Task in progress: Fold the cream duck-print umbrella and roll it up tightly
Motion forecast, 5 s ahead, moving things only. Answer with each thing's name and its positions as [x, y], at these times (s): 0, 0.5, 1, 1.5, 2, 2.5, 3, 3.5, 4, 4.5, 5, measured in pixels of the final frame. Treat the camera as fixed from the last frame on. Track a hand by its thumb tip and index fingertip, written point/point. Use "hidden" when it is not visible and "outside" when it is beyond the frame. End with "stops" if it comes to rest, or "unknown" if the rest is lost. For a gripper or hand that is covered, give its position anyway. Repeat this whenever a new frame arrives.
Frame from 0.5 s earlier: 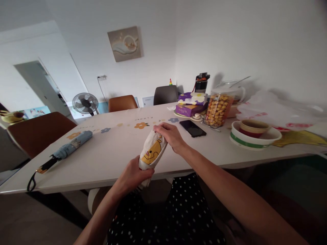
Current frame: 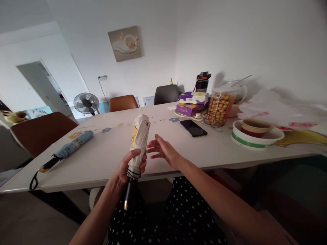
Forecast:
cream duck-print umbrella: [137, 150] [146, 148] [159, 139] [154, 129] [164, 126] [152, 123] [154, 124] [153, 124] [153, 123] [144, 120] [144, 121]
left hand: [140, 151]/[145, 153] [152, 147]/[152, 152] [151, 146]/[160, 153] [153, 145]/[149, 141] [159, 142]/[159, 146] [152, 141]/[148, 141] [152, 142]/[147, 137] [152, 142]/[147, 137] [153, 142]/[148, 140] [143, 135]/[149, 136] [147, 142]/[142, 136]
right hand: [156, 134]/[150, 145] [144, 135]/[143, 140] [164, 125]/[157, 128] [160, 123]/[153, 127] [164, 125]/[160, 124] [161, 123]/[160, 126] [159, 127]/[161, 130] [160, 128]/[162, 131] [160, 128]/[162, 130] [162, 132]/[165, 131] [150, 133]/[148, 132]

